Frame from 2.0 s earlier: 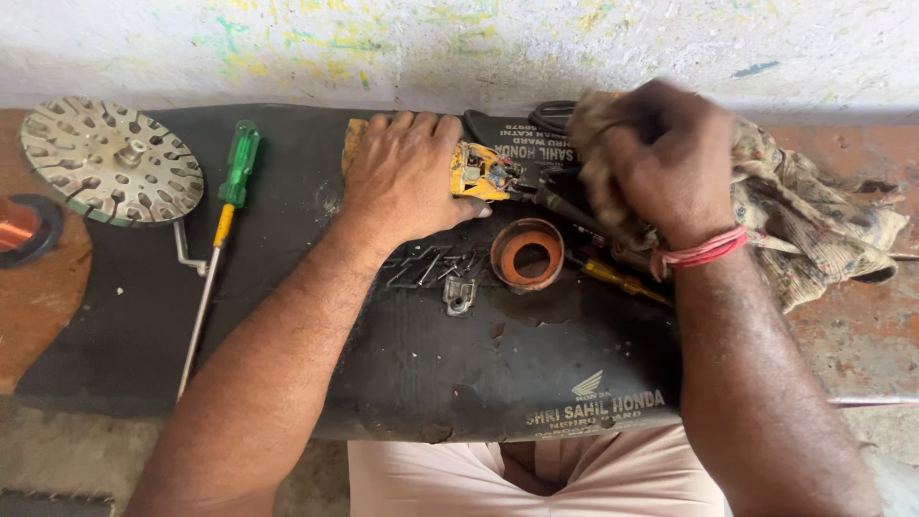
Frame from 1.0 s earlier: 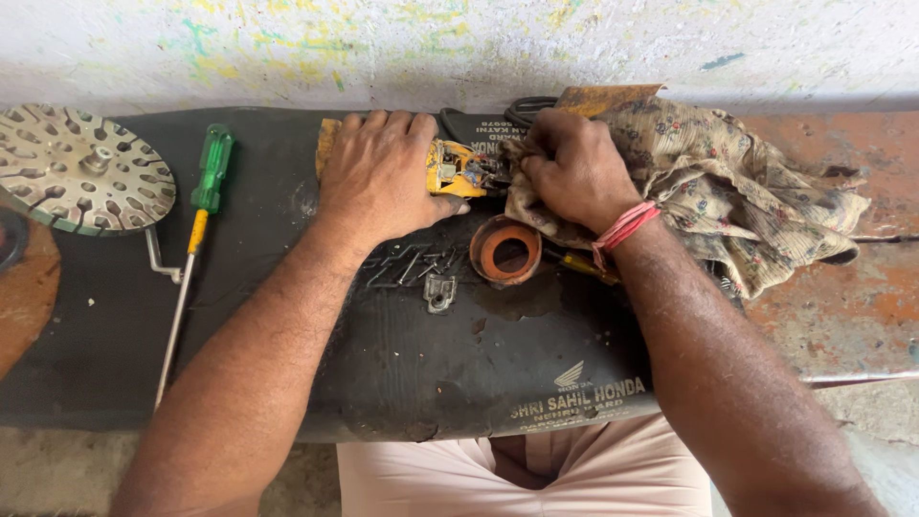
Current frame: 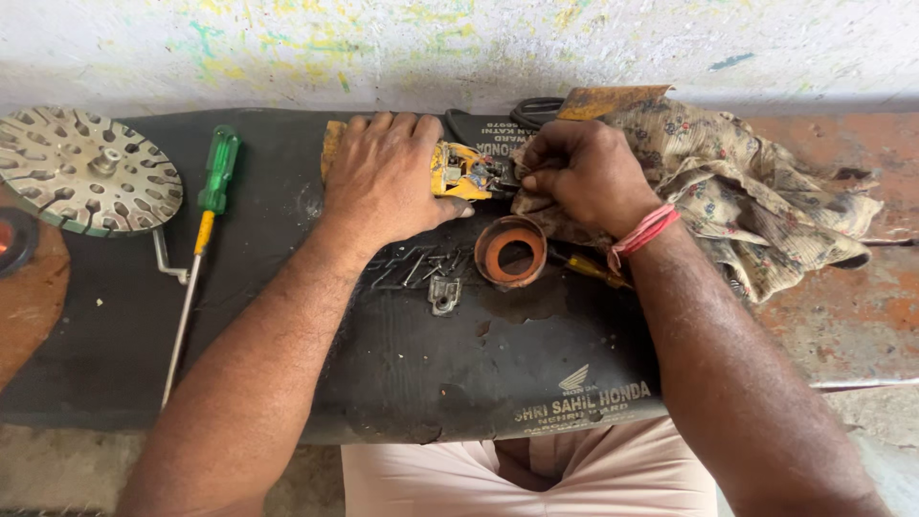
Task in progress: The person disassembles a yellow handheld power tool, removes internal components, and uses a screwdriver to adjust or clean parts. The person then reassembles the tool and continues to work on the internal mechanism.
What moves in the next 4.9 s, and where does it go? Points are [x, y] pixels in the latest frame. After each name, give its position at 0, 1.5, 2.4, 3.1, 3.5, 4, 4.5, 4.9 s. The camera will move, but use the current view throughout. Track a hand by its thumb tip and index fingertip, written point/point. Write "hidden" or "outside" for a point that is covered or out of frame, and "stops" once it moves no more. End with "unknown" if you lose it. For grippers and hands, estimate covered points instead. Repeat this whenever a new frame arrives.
dirty floral rag: [714, 190] [715, 180] [723, 182] [723, 188] [716, 197] [725, 191] [793, 201] [803, 178]
yellow screwdriver with black tape: [596, 270] [596, 270] [596, 270] [596, 270] [596, 270] [596, 270] [596, 270] [619, 299]
left hand: [463, 215]/[428, 130] [440, 228]/[426, 142] [442, 227]/[424, 148] [445, 223]/[427, 148] [449, 221]/[425, 150] [446, 218]/[430, 141] [449, 216]/[447, 142] [450, 214]/[442, 138]
right hand: [529, 179]/[530, 161] [545, 128]/[561, 125] [532, 149]/[532, 140] [569, 112]/[578, 118] [513, 173]/[538, 159] [578, 127]/[583, 119] [846, 128]/[879, 73] [574, 287]/[566, 260]

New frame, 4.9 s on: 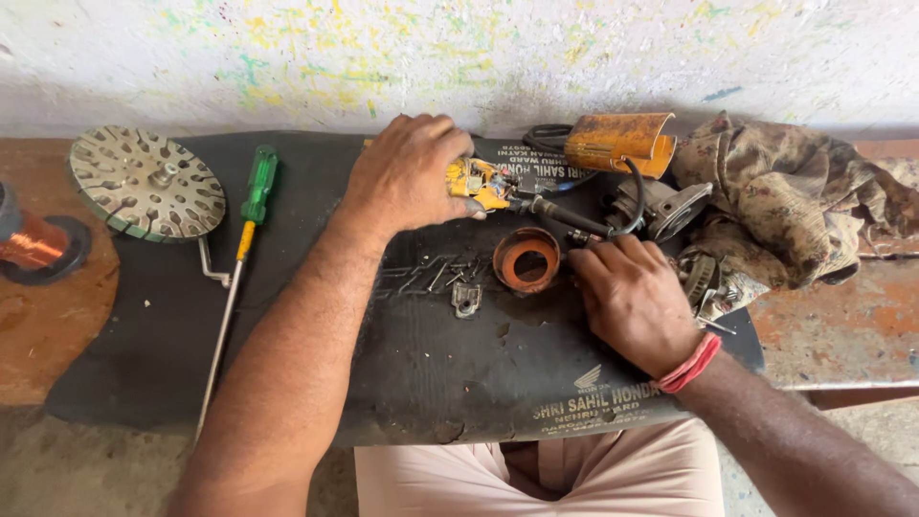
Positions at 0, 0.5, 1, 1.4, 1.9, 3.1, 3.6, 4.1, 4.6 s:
yellow power tool body with switch and cord: [438, 175] [445, 168] [445, 166] [454, 179] stops
yellow screwdriver with black tape: [629, 290] [738, 187] [620, 85] [596, 78] [585, 72] [569, 63] [566, 68] stops
left hand: [472, 220]/[465, 152] [472, 222]/[470, 130] [460, 217]/[471, 143] [497, 227]/[479, 157] [542, 165]/[543, 157] [530, 169]/[538, 154] [522, 171]/[539, 146] [520, 172]/[536, 150] [524, 172]/[533, 152]
right hand: [587, 284]/[579, 260] [738, 190]/[763, 170] [644, 62]/[703, 0] [616, 60]/outside [595, 60]/outside [566, 79]/outside [556, 91]/[566, 69] [553, 84]/[567, 14] [541, 93]/[557, 59]

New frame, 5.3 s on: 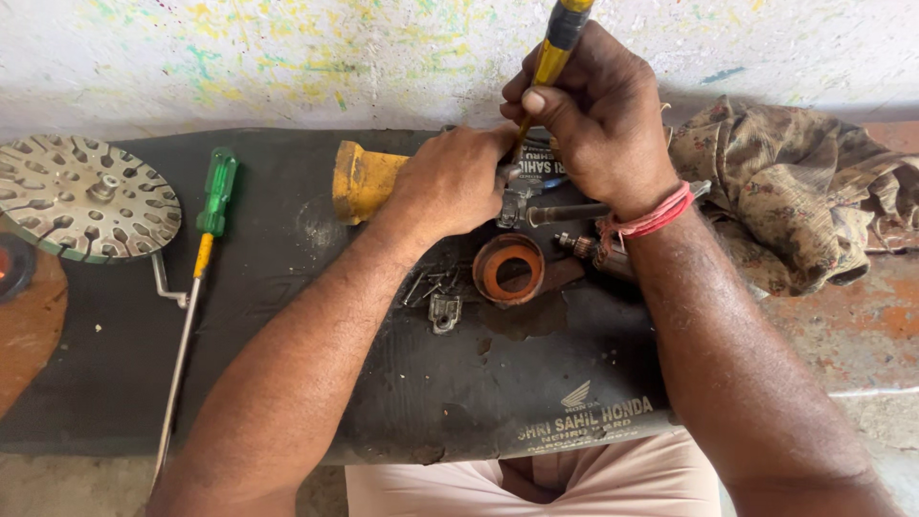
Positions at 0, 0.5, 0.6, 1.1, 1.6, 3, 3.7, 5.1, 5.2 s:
yellow power tool body with switch and cord: [422, 190] [424, 191] [419, 191] [414, 189] [408, 113] [426, 171] [422, 161] [432, 131] [432, 131]
yellow screwdriver with black tape: [543, 78] [561, 70] [637, 49] [590, 127] [587, 140] [557, 169] [752, 116] [634, 174] [630, 170]
yellow plastic cover sleeve: [576, 139] [576, 139] [576, 139] hidden hidden hidden [598, 141] [542, 82] [539, 79]
left hand: [496, 176]/[510, 155] [496, 181]/[522, 146] [528, 167]/[533, 92] [414, 217]/[431, 157] [433, 141]/[447, 73] [447, 227]/[435, 129] [447, 212]/[433, 116] [490, 153]/[426, 81] [487, 153]/[426, 81]
right hand: [530, 92]/[531, 69] [548, 65]/[559, 45] [643, 38]/[642, 11] [579, 86]/[586, 44] [553, 156]/[550, 82] [561, 163]/[526, 126] [873, 63]/[712, 76] [521, 171]/[533, 156] [519, 166]/[534, 152]

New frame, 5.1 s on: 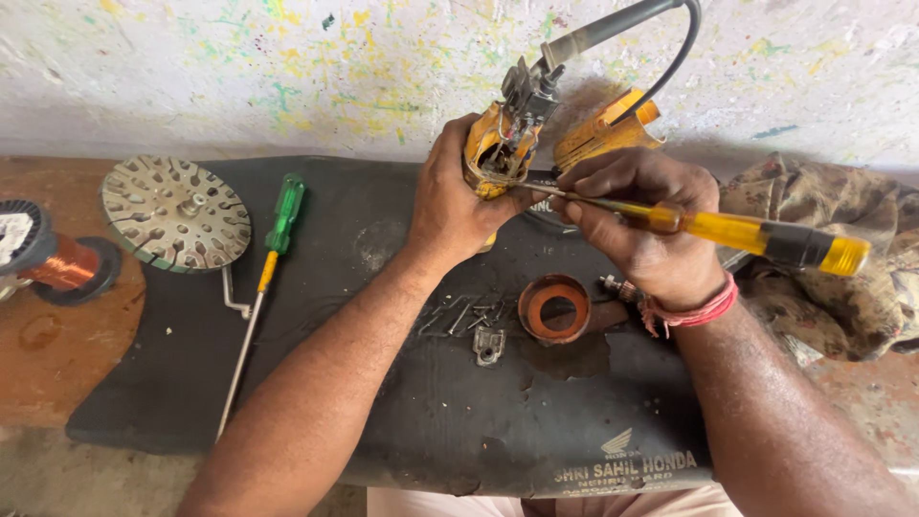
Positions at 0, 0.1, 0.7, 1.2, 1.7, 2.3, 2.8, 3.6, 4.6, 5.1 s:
yellow power tool body with switch and cord: [492, 169] [492, 169] [494, 163] [494, 161] [502, 163] [513, 182] stops
yellow screwdriver with black tape: [689, 223] [684, 218] [660, 203] [674, 205] [645, 246] [700, 218] [698, 212] [706, 190] [682, 188] [701, 186]
yellow plastic cover sleeve: [609, 136] [607, 134] [609, 126] [608, 126] [608, 125] [608, 119] [599, 117] stops
left hand: [544, 192]/[489, 124] [541, 192]/[489, 124] [535, 178]/[488, 117] [536, 169]/[491, 118] [537, 174]/[481, 117] [543, 193]/[494, 139] [546, 188]/[490, 139] [542, 189]/[492, 135] stops
right hand: [576, 212]/[588, 199] [574, 207]/[589, 195] [568, 197]/[581, 186] [573, 189]/[589, 184] [547, 197]/[565, 193] [572, 176]/[588, 175] [564, 172]/[582, 175] [563, 176]/[577, 175] [549, 182]/[565, 176] [564, 166]/[574, 169]

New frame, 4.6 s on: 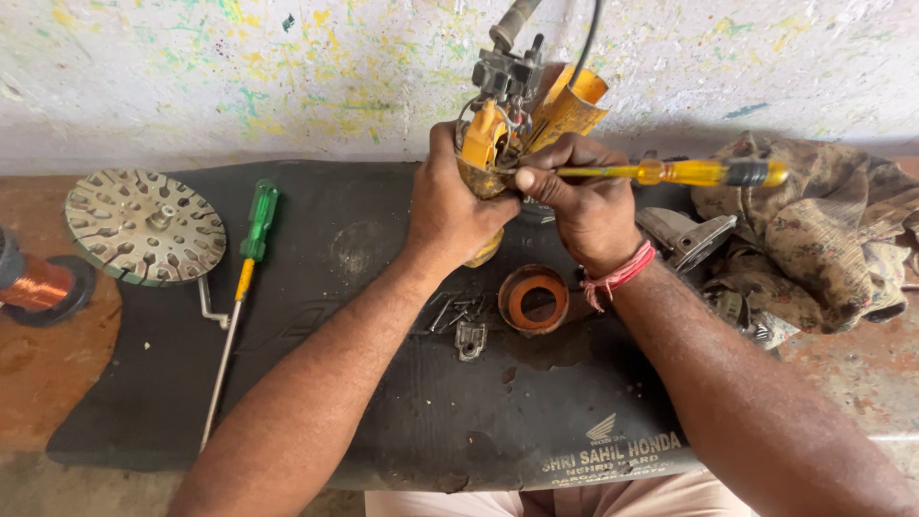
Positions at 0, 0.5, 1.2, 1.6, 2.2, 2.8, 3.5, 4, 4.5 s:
yellow power tool body with switch and cord: [484, 174] [485, 173] [481, 172] [472, 177] [470, 198] [487, 198] [493, 203] [497, 201] [491, 197]
yellow screwdriver with black tape: [655, 172] [674, 169] [637, 252] [751, 133] [625, 126] [617, 130] [628, 122] stops
yellow plastic cover sleeve: [566, 109] [570, 111] [565, 111] [560, 113] [566, 105] [581, 103] [586, 101] [592, 101] [583, 106]
left hand: [517, 189]/[471, 131] [517, 187]/[467, 134] [525, 186]/[472, 133] [505, 198]/[467, 130] [480, 215]/[484, 139] [515, 225]/[498, 145] [502, 175]/[500, 148] [536, 217]/[504, 147] [523, 206]/[484, 127]
right hand: [524, 173]/[540, 166] [539, 156]/[549, 158] [506, 188]/[518, 187] [631, 99]/[603, 129] [542, 158]/[524, 142] [534, 161]/[523, 141] [544, 156]/[524, 139] [547, 150]/[536, 154] [547, 153]/[529, 140]

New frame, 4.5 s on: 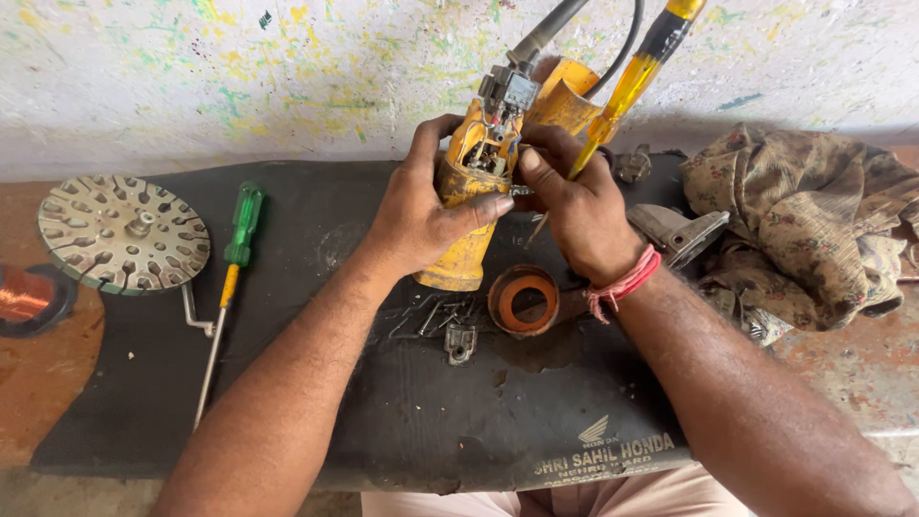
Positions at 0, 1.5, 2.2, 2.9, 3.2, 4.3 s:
yellow power tool body with switch and cord: [472, 195] [471, 197] [475, 203] [465, 194] [434, 187] [441, 225]
yellow screwdriver with black tape: [609, 121] [588, 118] [589, 110] [623, 100] [764, 115] [622, 178]
yellow plastic cover sleeve: [564, 99] [563, 93] [566, 95] [567, 83] [551, 100] [572, 136]
left hand: [505, 204]/[464, 123] [501, 214]/[480, 138] [509, 228]/[483, 151] [480, 245]/[468, 161] [455, 240]/[433, 142] [461, 265]/[455, 193]
right hand: [528, 149]/[511, 136] [514, 167]/[503, 142] [529, 154]/[510, 150] [568, 122]/[540, 123] [683, 82]/[632, 111] [515, 201]/[516, 204]

